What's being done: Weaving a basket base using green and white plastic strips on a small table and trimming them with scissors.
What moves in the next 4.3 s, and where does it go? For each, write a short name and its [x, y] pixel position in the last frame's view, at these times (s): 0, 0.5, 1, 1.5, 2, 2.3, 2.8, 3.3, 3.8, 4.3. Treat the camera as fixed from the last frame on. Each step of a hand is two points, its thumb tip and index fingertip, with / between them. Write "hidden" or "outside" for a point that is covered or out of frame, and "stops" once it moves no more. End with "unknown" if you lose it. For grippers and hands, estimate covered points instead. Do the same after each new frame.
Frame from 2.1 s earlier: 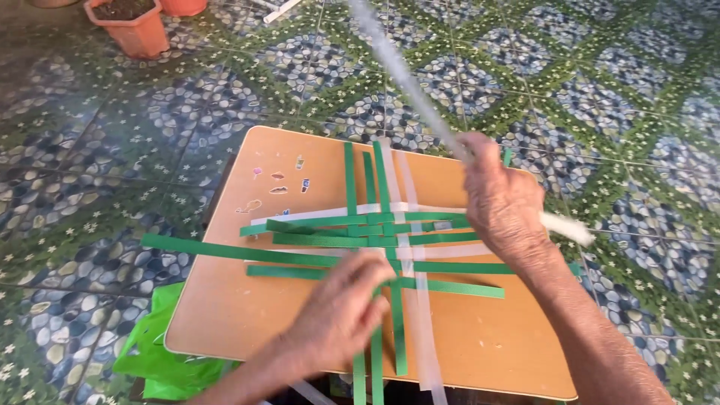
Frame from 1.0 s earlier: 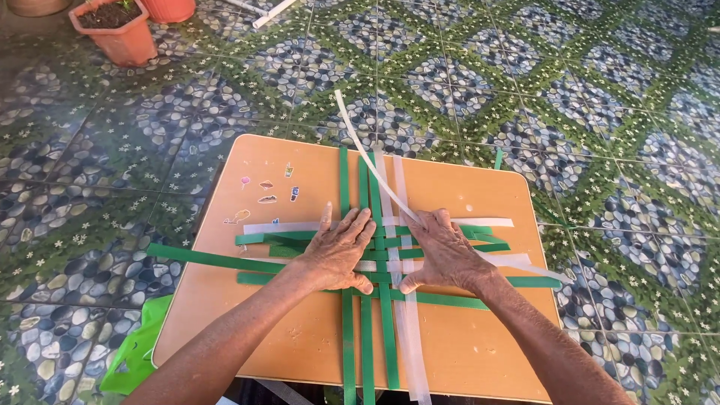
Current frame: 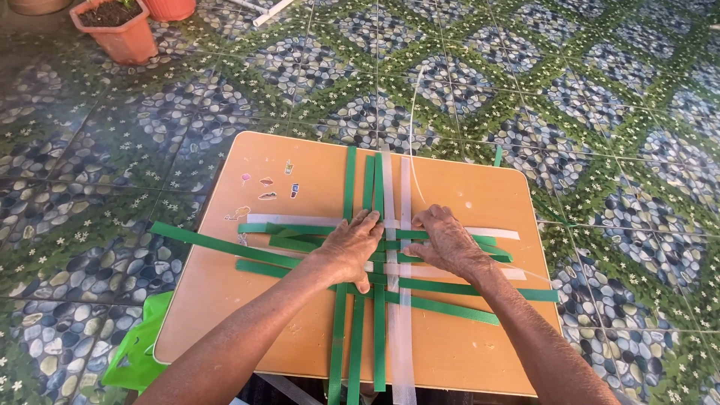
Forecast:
white plastic strip: [423, 202] [403, 217] [406, 226] [404, 233] [408, 248] [424, 237] [407, 237] [394, 246] [393, 245] [400, 262]
left hand: [365, 294]/[379, 224] [363, 293]/[379, 228] [377, 258]/[381, 230] [378, 255]/[381, 231] [380, 279]/[380, 233] [383, 277]/[380, 233] [383, 275]/[380, 233] [381, 275]/[380, 233] [382, 275]/[380, 234] [383, 285]/[379, 234]
right hand: [408, 251]/[413, 225] [406, 260]/[401, 245] [402, 260]/[402, 250] [401, 261]/[402, 254] [409, 291]/[405, 272] [413, 274]/[410, 260] [403, 272]/[402, 264] [394, 271]/[400, 270] [392, 270]/[395, 270] [404, 289]/[403, 279]

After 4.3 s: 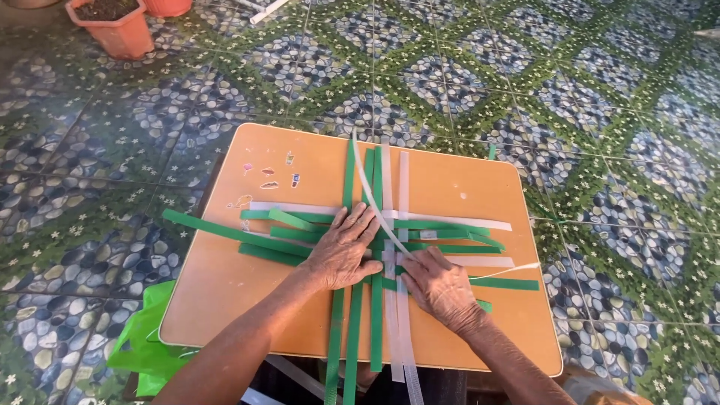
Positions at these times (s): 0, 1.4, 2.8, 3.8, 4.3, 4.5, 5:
white plastic strip: [401, 247] [442, 262] [392, 255] [383, 247] [397, 253] [402, 227] [397, 191]
left hand: [384, 270]/[380, 221] [382, 266]/[380, 220] [375, 286]/[380, 227] [374, 275]/[379, 225] [395, 242]/[387, 208] stops
right hand: [404, 273]/[404, 263] [441, 287]/[445, 283] [393, 275]/[391, 265] [387, 276]/[392, 274] [394, 279]/[401, 280] [415, 254]/[407, 249] [393, 215]/[393, 209]

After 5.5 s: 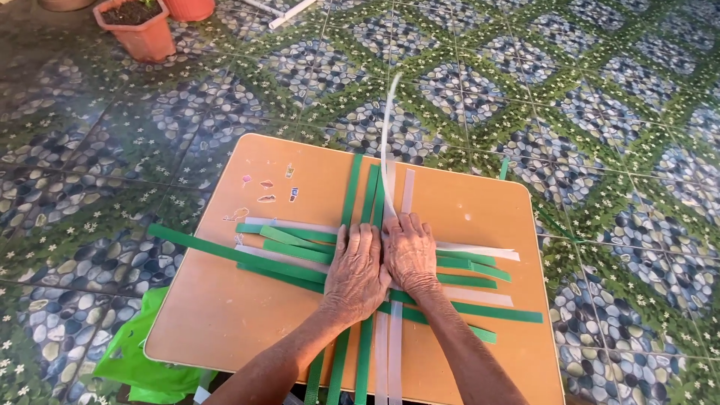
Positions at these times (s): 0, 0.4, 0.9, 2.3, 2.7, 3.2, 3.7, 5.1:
white plastic strip: [393, 211] [392, 211] [392, 210] [402, 153] [370, 158] [369, 163] [374, 153] [363, 166]
left hand: [386, 270]/[377, 230] [388, 275]/[378, 233] [389, 271]/[382, 244] [386, 278]/[381, 240] [384, 273]/[378, 237] stops
right hand: [388, 235]/[390, 233] [389, 236]/[391, 237] [388, 233]/[391, 235] [411, 159]/[407, 158] [386, 168]/[380, 168] [374, 161]/[368, 164] [378, 156]/[372, 162] [385, 164]/[368, 169]

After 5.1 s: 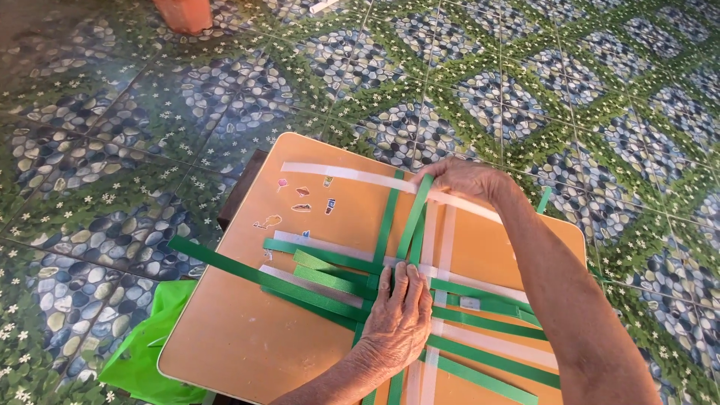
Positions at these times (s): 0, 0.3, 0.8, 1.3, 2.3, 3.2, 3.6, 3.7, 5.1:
white plastic strip: [407, 187] [411, 192] [409, 209] [407, 208] [409, 208] [403, 209] [397, 210] [397, 209] [406, 204]
right hand: [433, 188]/[413, 191] [432, 190]/[414, 192] [425, 203]/[415, 189] [430, 203]/[407, 184] [461, 209]/[445, 206] [460, 191]/[442, 191] [485, 200]/[460, 188] [479, 200]/[458, 193] [470, 181]/[447, 173]

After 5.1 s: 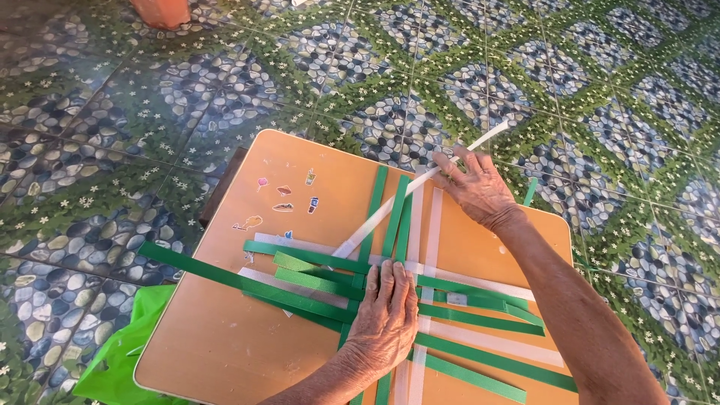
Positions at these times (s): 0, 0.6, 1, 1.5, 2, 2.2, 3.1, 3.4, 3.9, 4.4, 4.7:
white plastic strip: [391, 202] [378, 204] [381, 202] [381, 202] [377, 205] [385, 211] [411, 245] [410, 245] [404, 249] [395, 259] [396, 257]
right hand: [456, 176]/[433, 169] [444, 177]/[421, 172] [431, 173]/[427, 173] [434, 163]/[429, 153] [430, 186]/[438, 160] [440, 195]/[447, 190] [457, 254]/[453, 254] [446, 249]/[446, 243] [418, 238]/[401, 244] [415, 252]/[398, 254] [419, 249]/[399, 253]

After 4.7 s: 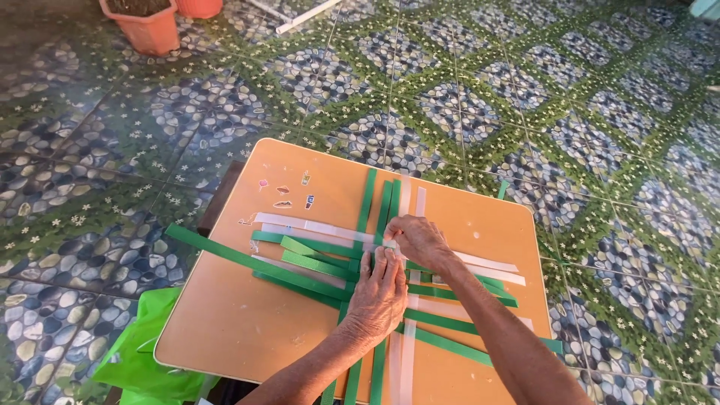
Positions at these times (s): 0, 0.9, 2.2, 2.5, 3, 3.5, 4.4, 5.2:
left hand: [399, 285]/[398, 256] [415, 320]/[401, 273] [415, 320]/[400, 275] [418, 325]/[407, 278] [418, 325]/[407, 279] [418, 315]/[407, 278] [405, 307]/[401, 285] [383, 311]/[383, 298]
right hand: [405, 236]/[387, 241] [405, 253]/[397, 245] [413, 251]/[398, 243] [406, 248]/[396, 244] [412, 243]/[399, 242] [503, 285]/[486, 274] outside outside

